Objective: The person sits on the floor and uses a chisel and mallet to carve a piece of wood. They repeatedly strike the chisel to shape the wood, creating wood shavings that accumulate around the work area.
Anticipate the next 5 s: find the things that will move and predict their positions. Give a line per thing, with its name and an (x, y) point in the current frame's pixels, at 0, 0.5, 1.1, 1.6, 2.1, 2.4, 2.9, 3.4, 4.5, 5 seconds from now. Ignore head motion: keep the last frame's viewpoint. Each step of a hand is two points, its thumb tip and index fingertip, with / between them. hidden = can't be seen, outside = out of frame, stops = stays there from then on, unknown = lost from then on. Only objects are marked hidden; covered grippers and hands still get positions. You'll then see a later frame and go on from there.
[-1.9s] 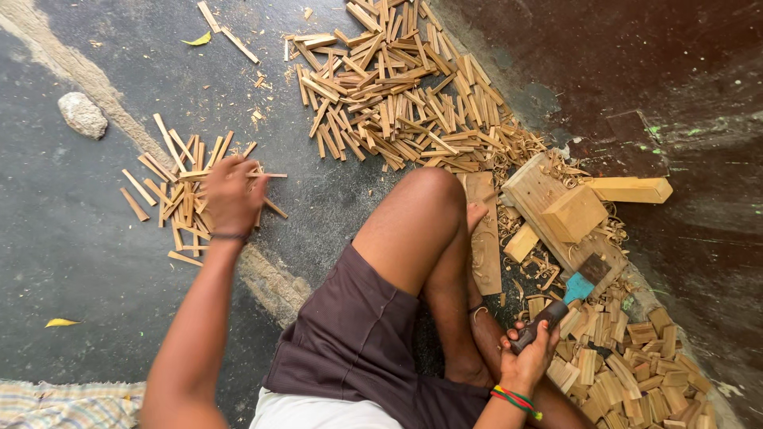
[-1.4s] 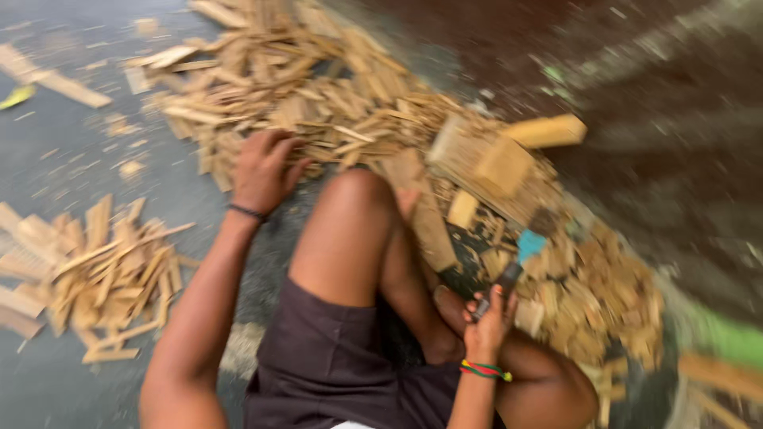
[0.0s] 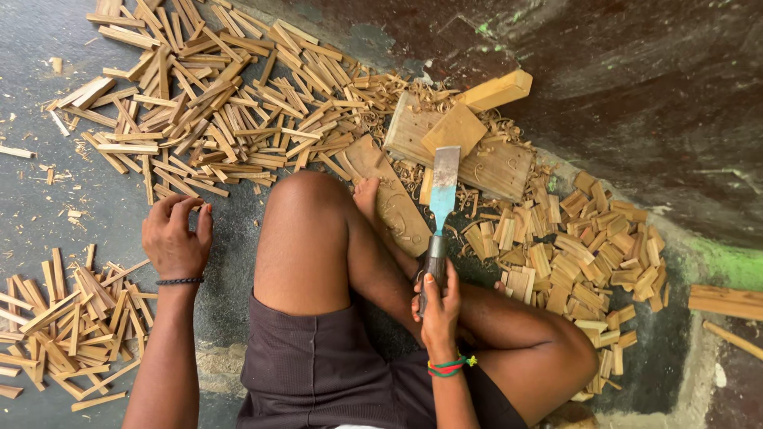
chisel with blue blade and dark handle: (438, 238) (451, 243) (460, 244) (453, 250) (456, 264) (458, 271) (457, 267) (461, 267) (450, 260) (459, 270)
left hand: (208, 204)/(200, 205) (213, 200)/(205, 202) (216, 199)/(207, 196) (238, 135)/(227, 136) (170, 51)/(167, 54) (211, 52)/(212, 55) (190, 103)/(172, 60) (191, 57)/(202, 64) (203, 88)/(203, 89) (353, 94)/(368, 93)
right hand: (429, 275)/(441, 256) (437, 278)/(450, 261) (444, 278)/(458, 263) (441, 285)/(453, 269) (439, 296)/(454, 279) (440, 304)/(450, 289) (438, 298)/(448, 285) (442, 298)/(451, 285) (433, 293)/(437, 285) (440, 305)/(439, 301)

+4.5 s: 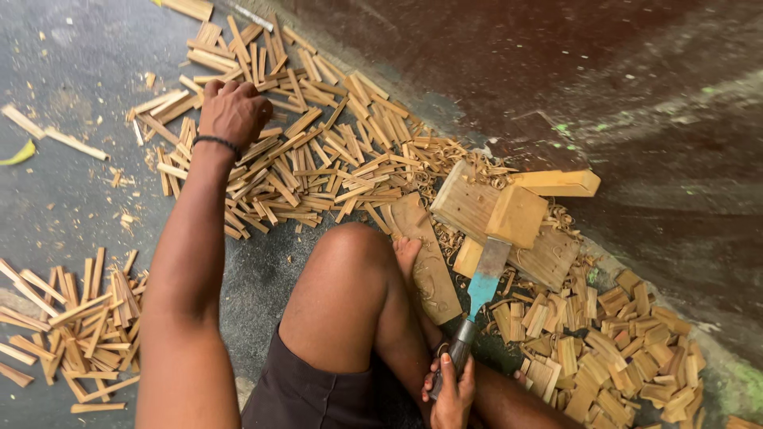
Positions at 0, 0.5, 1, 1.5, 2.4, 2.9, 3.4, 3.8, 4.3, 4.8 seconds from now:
chisel with blue blade and dark handle: (469, 324) (476, 338) (481, 315) (470, 293) (472, 299) (499, 326) (496, 324) (492, 326) (493, 328) (477, 318)
narrow brown wooden strip: hidden (395, 100) (481, 201) (484, 191) (490, 193) (511, 198) (513, 193) (485, 189) (487, 187) (507, 195)
left hand: (269, 111)/(269, 112) (412, 151)/(426, 152) (474, 193)/(485, 201) (467, 195)/(481, 174) (476, 213)/(500, 177) (532, 299)/(544, 254) (499, 215)/(505, 218) (477, 179)/(481, 171) (464, 175)/(497, 181) (543, 314)/(562, 273)
right hand: (445, 355)/(450, 347) (449, 371)/(449, 366) (455, 341)/(455, 338) (443, 325)/(449, 316) (448, 331)/(451, 321) (474, 361)/(497, 342) (479, 362)/(498, 342) (473, 359)/(490, 345) (472, 362)/(492, 346) (466, 360)/(483, 337)

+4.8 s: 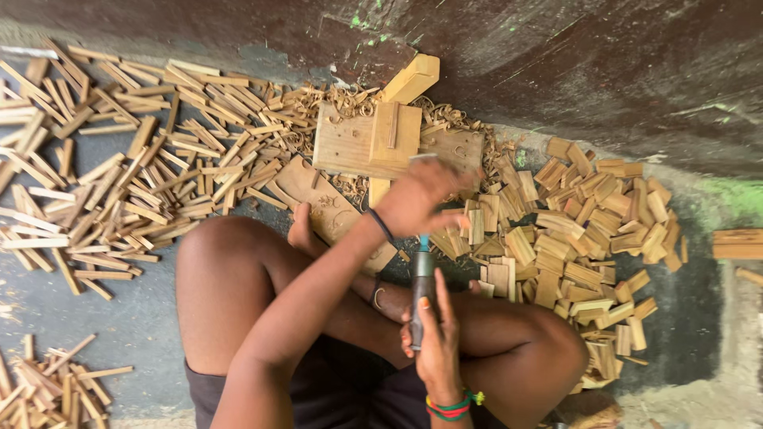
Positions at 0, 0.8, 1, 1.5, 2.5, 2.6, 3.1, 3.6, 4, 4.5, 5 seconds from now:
chisel with blue blade and dark handle: (423, 255) (412, 248) (407, 245) (409, 221) (498, 225) (495, 233) (432, 225) (432, 231) (432, 234) (424, 248) (417, 247)
left hand: (469, 225)/(476, 176) (457, 236)/(434, 229) (453, 229)/(434, 226) (459, 201)/(425, 202) (422, 188)/(417, 155) (411, 182)/(408, 143) (399, 162)/(390, 119) (396, 152)/(387, 121) (393, 155)/(386, 110) (467, 240)/(462, 217) (453, 233)/(441, 225)
right hand: (424, 299)/(439, 270) (424, 289)/(427, 262) (418, 287)/(421, 262) (417, 259)/(422, 236) (500, 266)/(479, 265) (496, 268)/(478, 265) (432, 263)/(442, 240) (428, 269)/(442, 245) (432, 273)/(441, 249) (444, 289)/(438, 261) (439, 287)/(427, 259)

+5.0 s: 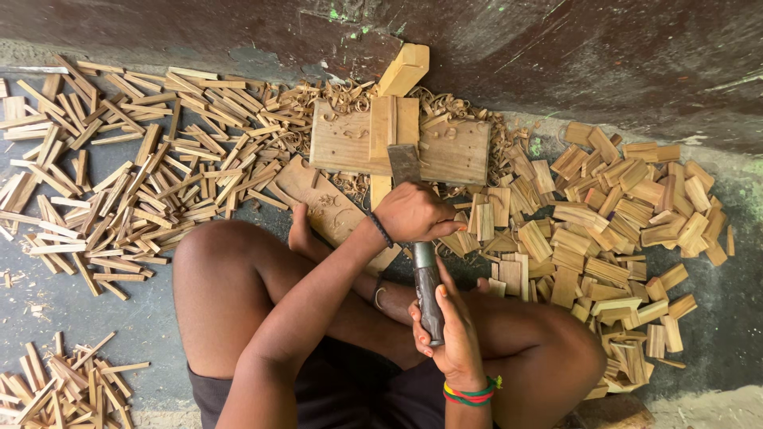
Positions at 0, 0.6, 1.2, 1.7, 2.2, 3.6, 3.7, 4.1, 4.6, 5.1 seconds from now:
chisel with blue blade and dark handle: (423, 244) (426, 243) (418, 247) (420, 252) (414, 195) (460, 240) (458, 240) (433, 243) (452, 245) (431, 246)
left hand: (460, 229)/(448, 221) (462, 229)/(457, 223) (456, 227)/(437, 225) (456, 226)/(436, 228) (456, 175)/(448, 167) (408, 159)/(400, 137) (398, 156)/(392, 130) (396, 155)/(386, 137) (420, 158)/(397, 124) (470, 227)/(451, 222)
right hand: (444, 286)/(435, 256) (447, 286)/(438, 256) (432, 291)/(429, 263) (435, 295)/(435, 267) (423, 226)/(411, 223) (465, 280)/(469, 251) (464, 277)/(467, 251) (442, 282)/(447, 256) (460, 285)/(463, 256) (449, 288)/(445, 257)

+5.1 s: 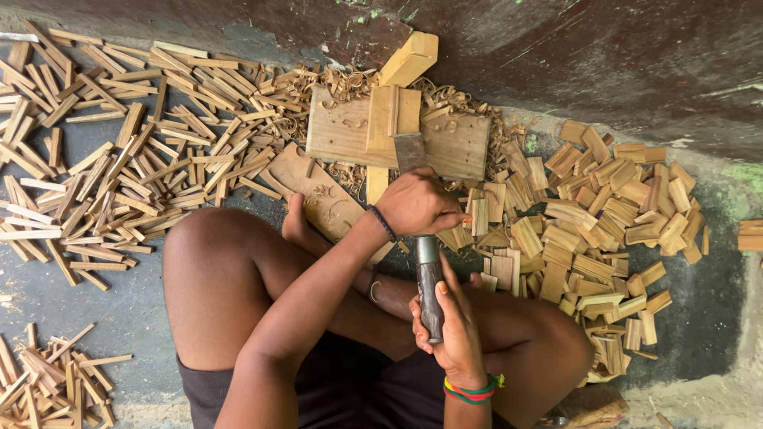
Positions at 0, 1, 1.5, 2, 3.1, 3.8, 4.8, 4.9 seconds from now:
chisel with blue blade and dark handle: (426, 240) (411, 237) (406, 230) (395, 188) (424, 213) (431, 218) stops
left hand: (465, 221)/(446, 216) (451, 212)/(421, 210) (447, 209)/(417, 203) (424, 164)/(420, 161) (404, 138)/(398, 111) (408, 138)/(408, 116) (400, 139)/(400, 100) (395, 137)/(392, 98)
right hand: (443, 282)/(438, 250) (424, 277)/(421, 248) (418, 271)/(415, 244) (394, 216)/(393, 199) (424, 249)/(430, 226) (431, 254)/(438, 230) (436, 254)/(446, 230) (438, 255)/(446, 230)

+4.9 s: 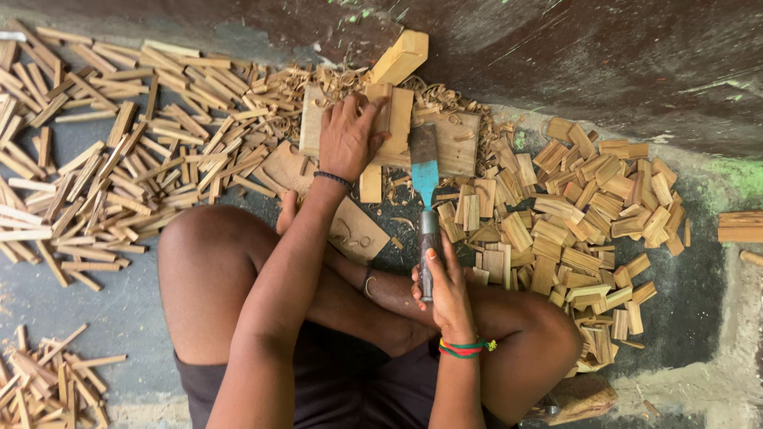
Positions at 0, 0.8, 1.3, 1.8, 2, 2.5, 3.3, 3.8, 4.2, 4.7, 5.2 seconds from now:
chisel with blue blade and dark handle: (428, 213) (411, 236) (403, 235) (396, 255) (403, 245) (407, 250) (406, 237) (406, 236) (396, 231) (388, 223) (385, 206)
left hand: (387, 136)/(383, 96) (448, 223)/(436, 215) (437, 218)/(419, 212) (432, 240)/(416, 235) (437, 228)/(419, 222) (442, 232)/(421, 228) (443, 218)/(420, 215) (440, 213)/(420, 211) (436, 207)/(414, 203) (425, 202)/(407, 199) (422, 186)/(398, 181)
right hand: (431, 251)/(438, 227) (425, 279)/(416, 253) (413, 277)/(411, 250) (406, 298)/(405, 270) (411, 286)/(412, 261) (417, 293)/(414, 265) (422, 280)/(412, 254) (423, 278)/(412, 253) (407, 275)/(402, 251) (391, 262)/(385, 243) (388, 240)/(380, 235)

